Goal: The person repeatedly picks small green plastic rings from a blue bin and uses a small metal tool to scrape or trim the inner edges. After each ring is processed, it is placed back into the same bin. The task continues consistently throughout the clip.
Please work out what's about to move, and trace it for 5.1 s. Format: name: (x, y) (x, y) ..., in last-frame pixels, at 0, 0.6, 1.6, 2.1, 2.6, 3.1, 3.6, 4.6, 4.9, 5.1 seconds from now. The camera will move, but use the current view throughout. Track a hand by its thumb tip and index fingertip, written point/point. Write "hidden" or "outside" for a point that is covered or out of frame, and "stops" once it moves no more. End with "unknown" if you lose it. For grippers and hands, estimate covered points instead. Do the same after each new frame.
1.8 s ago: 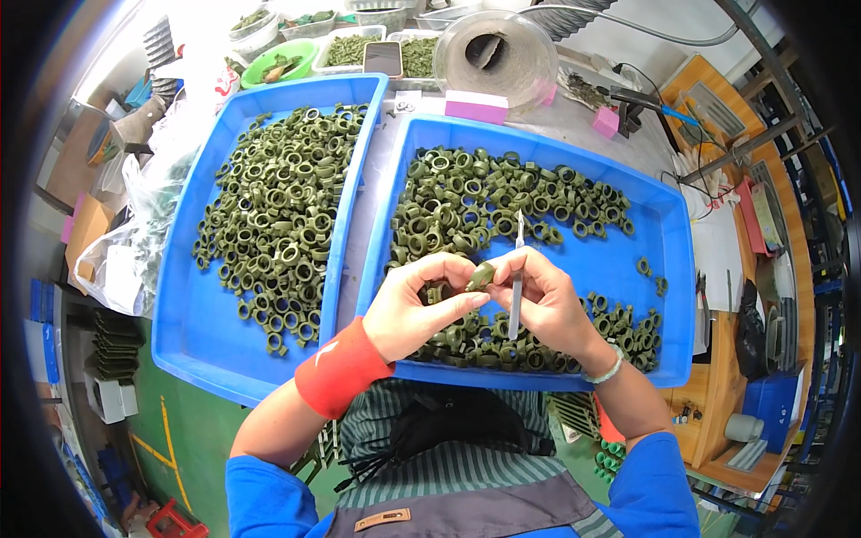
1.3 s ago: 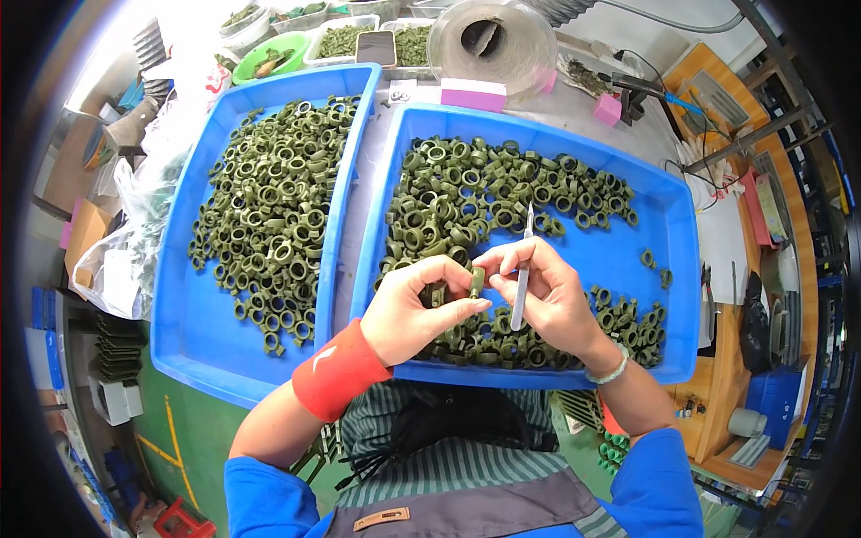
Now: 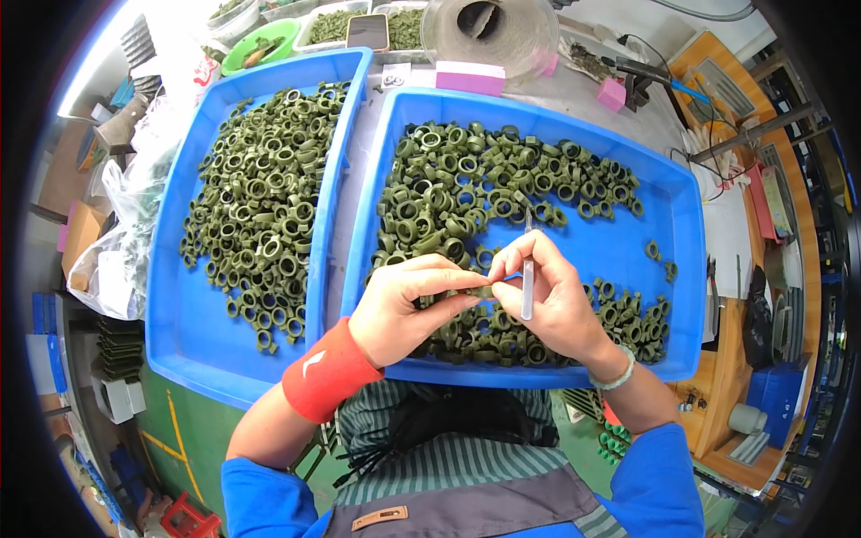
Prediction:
metal scalpel: (527, 265) (511, 232) (533, 261) (538, 263) (572, 209) (520, 262) (540, 257) (565, 197) (551, 195) (552, 210)
green plastic ring: (479, 291) (429, 253) hidden hidden hidden hidden hidden hidden hidden hidden
green plastic ring: hidden hidden (470, 263) (475, 261) (446, 261) hidden hidden hidden hidden hidden
green plastic ring: hidden hidden hidden hidden hidden (480, 269) (483, 258) (445, 251) hidden hidden
handful of green plastic rings: (428, 300) (412, 270) (430, 259) (426, 267) (408, 274) (429, 267) (421, 268) (411, 262) (267, 190) hidden
left hand: (469, 306)/(484, 280) (427, 231)/(440, 235) (454, 268)/(459, 244) (455, 258)/(465, 234) (429, 237)/(450, 234) (466, 278)/(476, 254) (459, 274)/(466, 241) (431, 233)/(441, 238) (283, 189)/(273, 165) (334, 208)/(331, 161)
right hand: (495, 289)/(509, 270) (507, 270)/(505, 260) (483, 288)/(511, 275) (495, 290)/(507, 281) (558, 229)/(566, 219) (485, 291)/(508, 282) (493, 283)/(521, 257) (548, 219)/(560, 206) (541, 226)/(544, 215) (546, 228)/(548, 218)

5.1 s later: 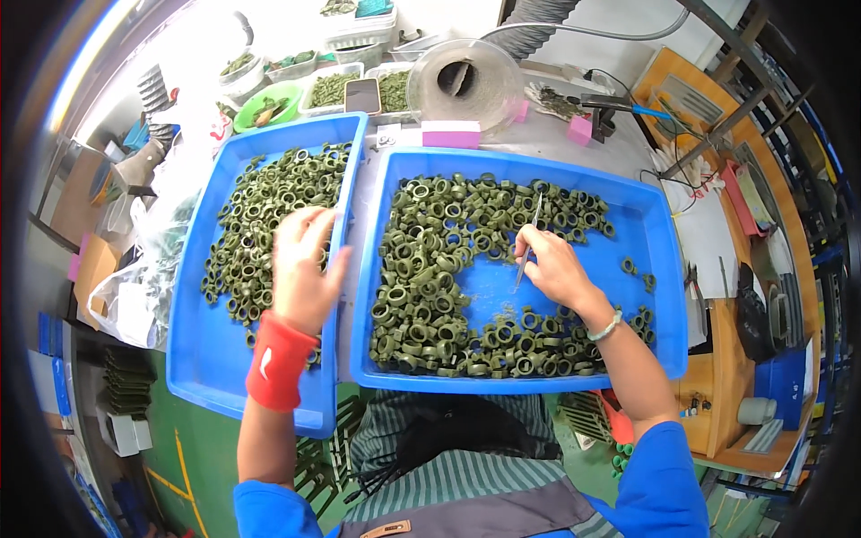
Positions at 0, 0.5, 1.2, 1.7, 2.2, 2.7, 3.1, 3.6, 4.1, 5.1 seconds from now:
metal scalpel: (529, 242) (520, 261) (519, 273) (512, 273) (535, 257) (532, 276) (498, 318) (516, 237) (521, 249) (495, 269)
green plastic ring: hidden (468, 276) (467, 287) (471, 290) (451, 275) (452, 273) (445, 265) (441, 273) (448, 272) (448, 274)
left hand: (343, 251)/(339, 212) (442, 286)/(456, 280) (447, 293)/(447, 276) (451, 299)/(460, 274) (449, 296)/(452, 258) (441, 287)/(449, 256) (434, 278)/(439, 249) (429, 275)/(442, 257) (435, 275)/(445, 256) (447, 290)/(440, 264)
right hand: (525, 259)/(525, 250) (491, 276)/(507, 265) (487, 290)/(503, 277) (478, 287)/(497, 275) (533, 245)/(501, 232) (509, 272)/(493, 276) (467, 323)/(469, 294) (499, 247)/(504, 239) (493, 248)/(495, 246) (464, 283)/(463, 265)

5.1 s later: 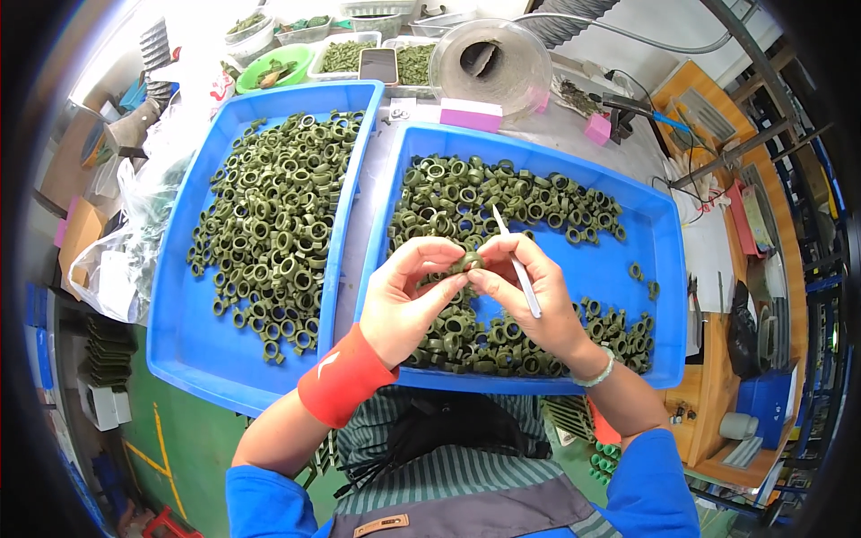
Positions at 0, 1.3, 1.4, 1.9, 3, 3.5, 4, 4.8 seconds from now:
metal scalpel: (517, 262) (522, 266) (528, 267) (556, 256) (552, 285) (542, 285) (547, 262) (553, 266)
green plastic ring: hidden (478, 275) (483, 279) (469, 270) (464, 267) (464, 262) (469, 266) (465, 259)
left hand: (464, 281)/(460, 252) (461, 284)/(471, 276) (464, 288)/(474, 280) (456, 270)/(466, 267) (449, 266)/(473, 247) (450, 262)/(469, 239) (462, 274)/(473, 242) (457, 273)/(466, 232)
right hand: (483, 275)/(482, 255) (490, 273)/(492, 257) (496, 267)/(491, 262) (559, 243)/(523, 235) (526, 282)/(519, 275) (534, 275)/(514, 268) (509, 268)/(511, 248) (546, 251)/(509, 235)

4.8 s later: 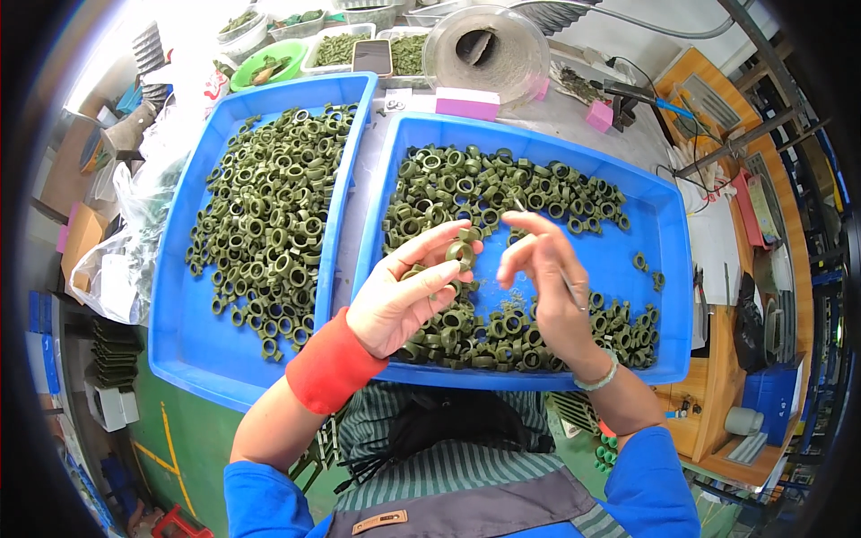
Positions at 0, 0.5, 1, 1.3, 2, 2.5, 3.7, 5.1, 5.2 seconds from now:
metal scalpel: (552, 258) (514, 276) (523, 259) (535, 242) (533, 244) (547, 221) (531, 237) (537, 258) (535, 261)
green plastic ring: (460, 252) (471, 261) (455, 249) (473, 275) (467, 267) (433, 263) hidden hidden hidden
green plastic ring: hidden hidden hidden hidden hidden (518, 240) (477, 264) (469, 269) (468, 269)
left hand: (451, 267)/(462, 223) (460, 292)/(471, 231) (443, 263)/(453, 224) (476, 304)/(471, 240) (461, 285)/(460, 258) (435, 266)/(454, 237) (461, 276)/(465, 263) (458, 279)/(465, 254) (459, 279)/(465, 254)
right hand: (544, 243)/(505, 226) (479, 275)/(474, 273) (495, 268)/(490, 260) (488, 269)/(499, 243) (493, 281)/(511, 259) (521, 245)/(534, 226) (496, 280)/(517, 256) (488, 286)/(514, 276) (486, 288)/(513, 281)

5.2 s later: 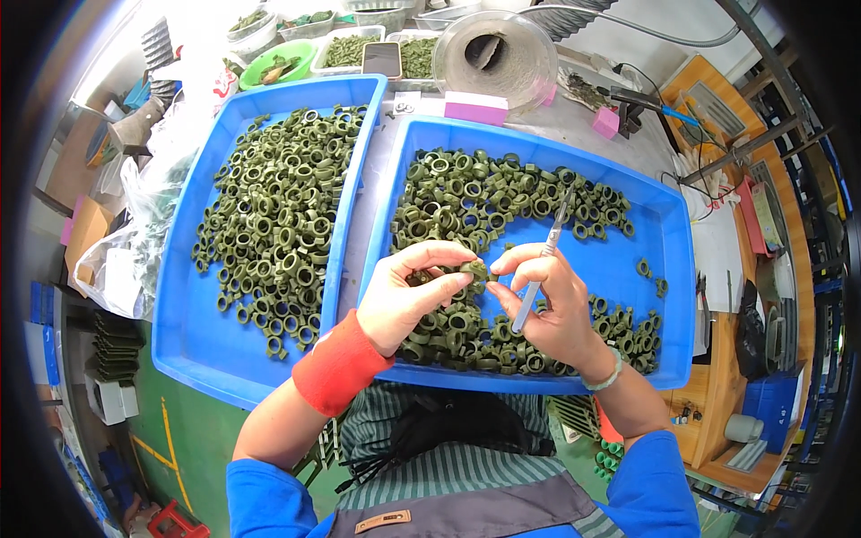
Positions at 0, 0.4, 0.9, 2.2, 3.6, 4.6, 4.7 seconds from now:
metal scalpel: (541, 265) (528, 257) (520, 264) (514, 260) (531, 259) (502, 272) (499, 273)
green plastic ring: (475, 272) (470, 281) (469, 290) hidden hidden hidden hidden
green plastic ring: hidden hidden hidden (493, 287) (477, 267) (414, 238) (418, 237)
left hand: (465, 282)/(471, 257) (471, 293)/(481, 274) (466, 287)/(473, 274) (453, 264)/(462, 260) (468, 277)/(479, 255) (414, 234)/(435, 224) (413, 228)/(436, 224)
right hand: (492, 291)/(518, 284) (484, 296)/(510, 276) (473, 321)/(505, 290) (496, 296)/(512, 273) (496, 282)/(498, 263) (488, 298)/(493, 285) (486, 299)/(491, 287)

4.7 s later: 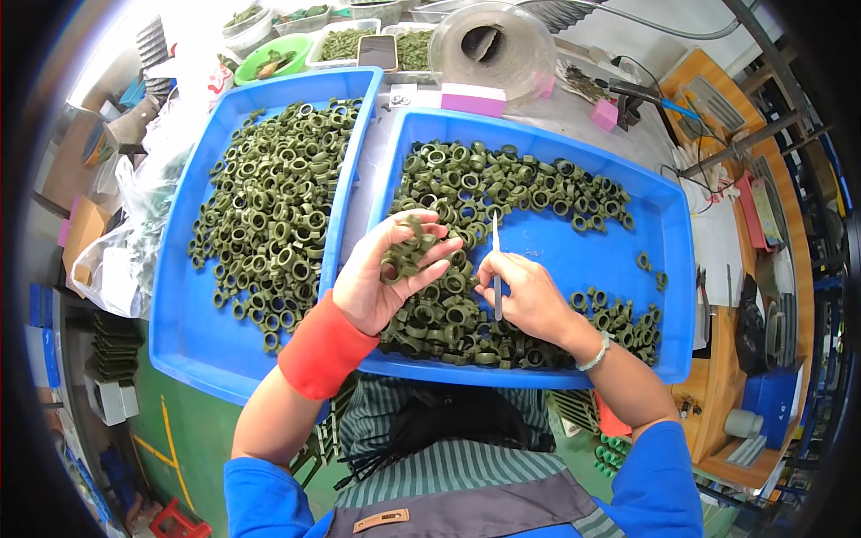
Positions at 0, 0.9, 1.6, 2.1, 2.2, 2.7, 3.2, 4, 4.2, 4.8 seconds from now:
metal scalpel: (496, 266) (534, 253) (535, 247) (565, 248) (560, 250) (559, 273) (550, 287) (531, 250) (536, 254) (555, 245)
green plastic ring: hidden (479, 260) (482, 272) (475, 273) (477, 279) (474, 271) (467, 253) hidden hidden hidden
green plastic ring: hidden hidden hidden (494, 285) (494, 285) (494, 285) (494, 285) (487, 266) (481, 275) (475, 264)
left hand: (409, 221)/(432, 217) (457, 272)/(467, 247) (467, 276)/(477, 258) (463, 269)/(475, 259) (463, 276)/(474, 267) (458, 267)/(470, 256) (452, 258)/(457, 246) (460, 274)/(470, 251) (463, 274)/(477, 258) (461, 268)/(469, 247)
right hand: (484, 293)/(489, 280) (494, 283)/(512, 271) (505, 262)/(504, 245) (556, 246)/(533, 233) (551, 248)/(529, 248) (535, 272)/(525, 273) (531, 278)/(520, 264) (484, 293)/(513, 264) (485, 303)/(517, 272) (540, 239)/(514, 212)

